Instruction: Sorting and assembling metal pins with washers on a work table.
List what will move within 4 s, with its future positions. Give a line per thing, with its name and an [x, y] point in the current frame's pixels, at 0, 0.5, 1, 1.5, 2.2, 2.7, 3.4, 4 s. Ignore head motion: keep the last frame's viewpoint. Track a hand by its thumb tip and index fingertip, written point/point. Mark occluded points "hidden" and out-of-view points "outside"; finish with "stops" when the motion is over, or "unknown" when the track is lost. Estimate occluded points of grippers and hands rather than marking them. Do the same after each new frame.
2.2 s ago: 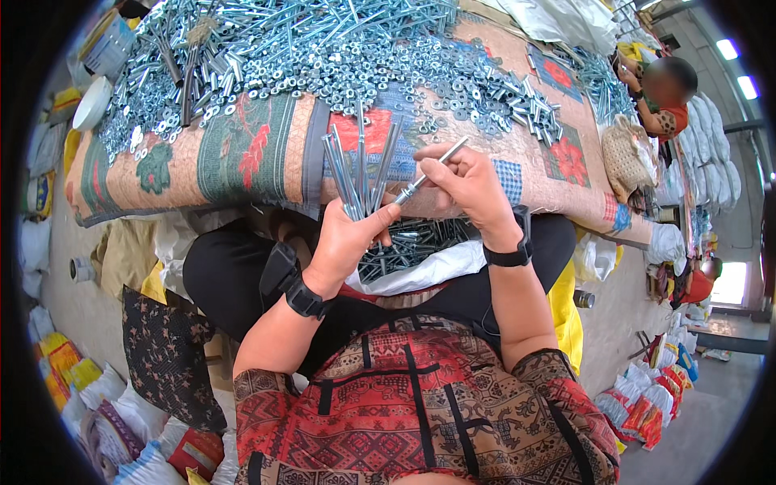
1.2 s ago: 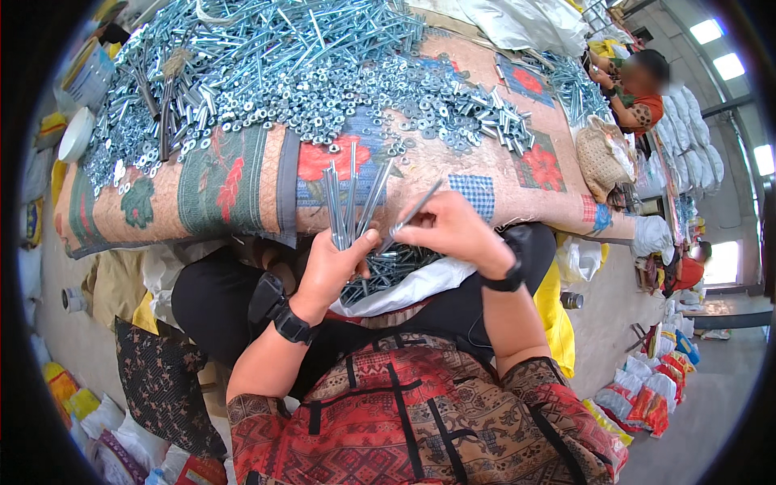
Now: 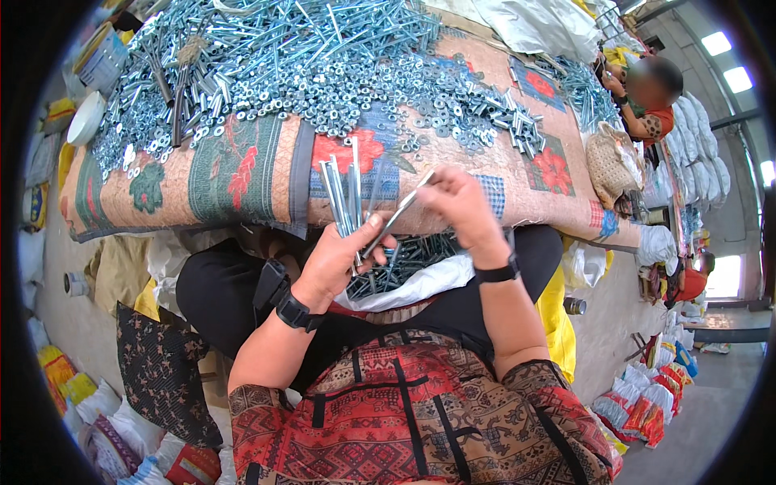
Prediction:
bunch of long metal bolts: [346, 204] [331, 198] [329, 199] [342, 201] [344, 202] [294, 193] [335, 199] [344, 201]
long metal bolt: [398, 213] [369, 187] [369, 190] [386, 196] [392, 200] [334, 165] [392, 194] [412, 186]
left hand: [382, 219]/[393, 223] [367, 212]/[372, 215] [365, 214]/[368, 217] [378, 221]/[378, 223] [379, 224]/[379, 232] [330, 196]/[337, 200] [367, 215]/[374, 220] [375, 220]/[380, 230]
right hand: [417, 195]/[420, 189] [432, 142]/[434, 135] [424, 148]/[426, 140] [437, 141]/[439, 134] [419, 169]/[414, 158] [354, 143]/[359, 133] [413, 169]/[411, 157] [410, 168]/[397, 169]

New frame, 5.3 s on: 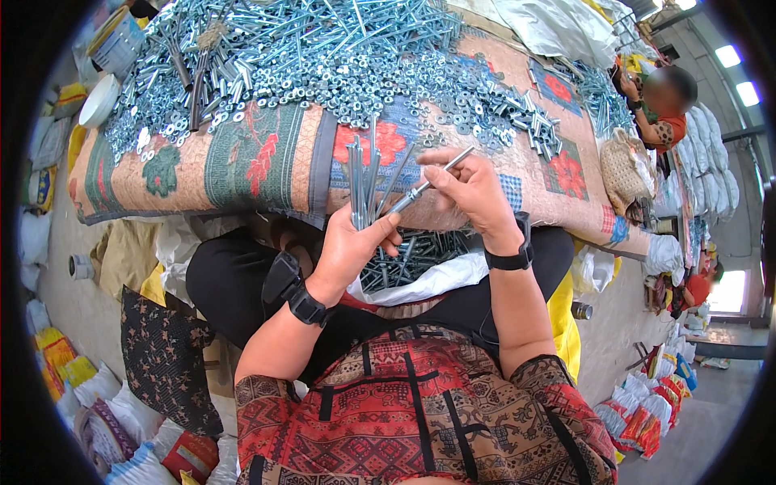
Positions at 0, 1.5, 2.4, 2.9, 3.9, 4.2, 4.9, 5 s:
bunch of long metal bolts: [364, 194] [382, 198] [360, 195] [352, 191] [361, 192] [364, 193] [325, 183] [323, 182]
long metal bolt: hidden [415, 196] [411, 200] [406, 184] [412, 186] [413, 187] [375, 162] [372, 162]
left hand: [397, 214]/[395, 213] [406, 221]/[410, 226] [387, 207]/[400, 207] [386, 206]/[391, 210] [394, 211]/[394, 213] [393, 210]/[397, 214] [363, 196]/[364, 195] [361, 195]/[362, 194]
right hand: [428, 171]/[424, 160] [480, 143]/[465, 131] [418, 201]/[409, 187] [479, 134]/[482, 132] [440, 158]/[435, 149] [441, 164]/[437, 153] [409, 119]/[407, 108] [412, 121]/[414, 111]

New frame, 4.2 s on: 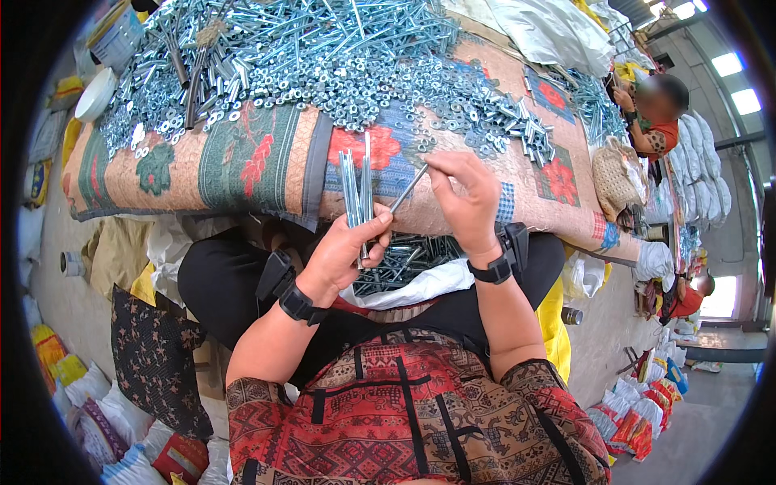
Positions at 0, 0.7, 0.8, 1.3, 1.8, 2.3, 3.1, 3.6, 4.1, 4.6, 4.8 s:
bunch of long metal bolts: [358, 196] [319, 185] [317, 185] [283, 179] [265, 181] [269, 181] [356, 175] [418, 207] [424, 156] [416, 131] [413, 133]
long metal bolt: [406, 192] [369, 165] [365, 166] [328, 150] [310, 151] [313, 150] [403, 173] [468, 211] [483, 184] [482, 138] [476, 139]
left hand: [386, 214]/[389, 218] [356, 199]/[357, 198] [354, 199]/[355, 198] [324, 185]/[331, 185] [306, 186]/[316, 184] [311, 187]/[319, 185] [387, 201]/[387, 203] [443, 234]/[441, 237] [457, 180]/[463, 185] [447, 162]/[439, 165] [443, 159]/[437, 166]
right hand: [435, 169]/[431, 158] [403, 123]/[402, 112] [407, 125]/[408, 116] [299, 118]/[295, 90] [260, 96]/[261, 85] [348, 134]/[342, 123] [445, 127]/[444, 119] [497, 187]/[494, 178] [477, 185]/[471, 182] [491, 123]/[475, 127] [480, 126]/[469, 128]

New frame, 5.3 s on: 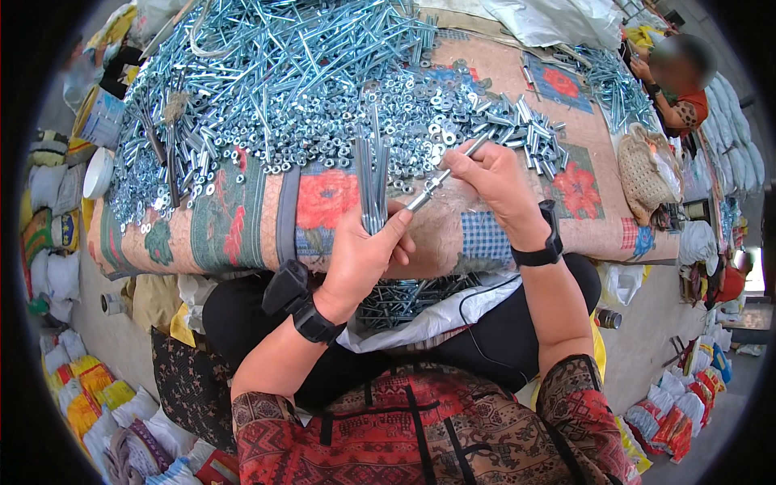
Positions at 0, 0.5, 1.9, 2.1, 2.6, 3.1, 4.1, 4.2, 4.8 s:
bunch of long metal bolts: [372, 192] [374, 191] [368, 198] [393, 210] [356, 190] [371, 199] [341, 192] [342, 192] [323, 193]
long metal bolt: hidden hidden hidden hidden [383, 164] [411, 186] [415, 180] [415, 173] [373, 156]
left hand: [407, 212]/[407, 214] [409, 214]/[407, 215] [402, 224]/[399, 221] [401, 227]/[396, 219] [383, 211]/[387, 203] [401, 232]/[410, 227] [380, 210]/[393, 217] [376, 208]/[389, 215] [355, 195]/[373, 187]
right hand: [449, 156]/[442, 159] [452, 156]/[445, 157] [420, 206]/[418, 197] [417, 199]/[417, 193] [494, 139]/[496, 118] [478, 144]/[466, 127] [447, 182]/[442, 166] [462, 164]/[459, 150] [452, 163]/[451, 158]

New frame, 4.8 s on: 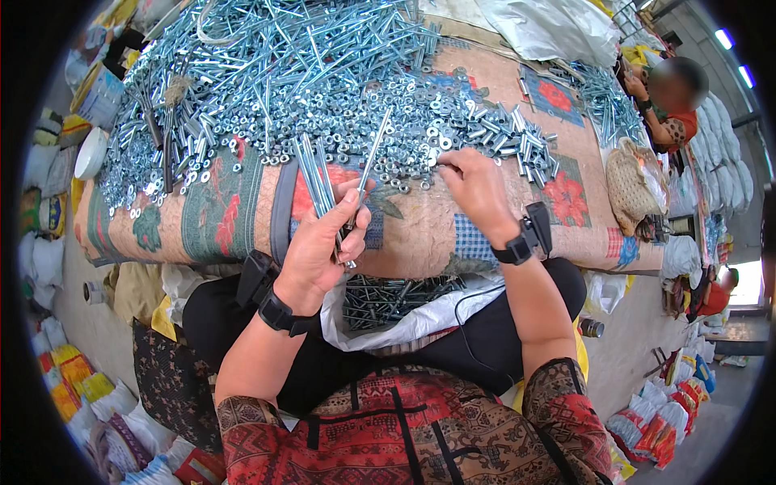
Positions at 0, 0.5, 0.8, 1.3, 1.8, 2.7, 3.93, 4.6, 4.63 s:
bunch of long metal bolts: [320, 188] [329, 195] [341, 188] [367, 197] [326, 184] [356, 195] [365, 193] [357, 192] [358, 190]
long metal bolt: [372, 155] [385, 164] [401, 169] [424, 194] [386, 157] [415, 186] [434, 189] [435, 171] [434, 170]
left hand: [352, 193]/[370, 186] [362, 203]/[374, 211] [373, 201]/[382, 210] [396, 222]/[402, 233] [364, 191]/[370, 196] [392, 214]/[393, 221] [396, 219]/[398, 230] [390, 214]/[389, 213] [390, 213]/[389, 213]
right hand: [446, 168]/[446, 163] [443, 182]/[446, 171] [446, 168]/[446, 155] [456, 166]/[449, 153] [455, 151]/[456, 139] [450, 156]/[453, 150] [441, 176]/[429, 185] [434, 170]/[432, 165] [434, 168]/[429, 162]

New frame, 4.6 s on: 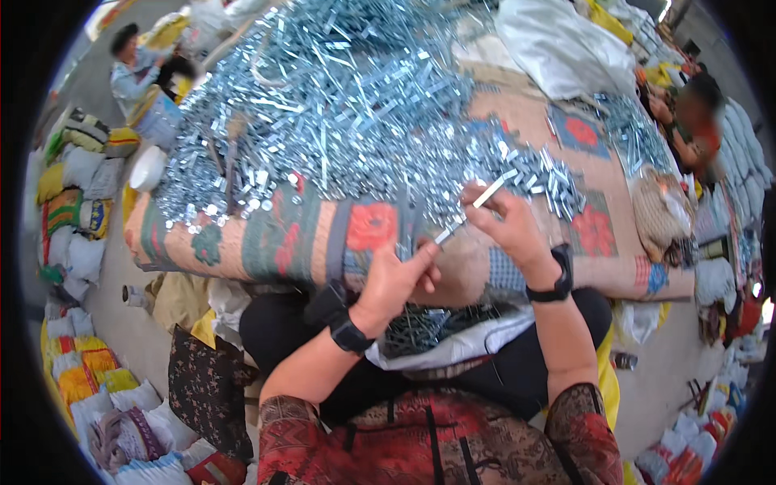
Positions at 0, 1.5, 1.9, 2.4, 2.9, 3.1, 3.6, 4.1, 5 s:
bunch of long metal bolts: [407, 226] [416, 228] [416, 231] [425, 239] [416, 234] [415, 234] [421, 240] [416, 235] [391, 228]
long metal bolt: hidden hidden hidden hidden [432, 232] [431, 235] [447, 247] [444, 252] [415, 232]
left hand: [434, 245]/[433, 246] [440, 251]/[437, 253] [440, 252]/[438, 254] [441, 256]/[440, 260] [432, 250]/[441, 253] [430, 245]/[442, 249] [443, 261]/[446, 268] [435, 243]/[444, 257] [410, 237]/[419, 246]
right hand: [471, 208]/[467, 203] [478, 202]/[474, 210] [476, 205]/[467, 204] [455, 246]/[456, 240] [512, 183]/[506, 170] [515, 177]/[510, 168] [486, 222]/[473, 213] [441, 261]/[444, 259] [507, 209]/[511, 207]

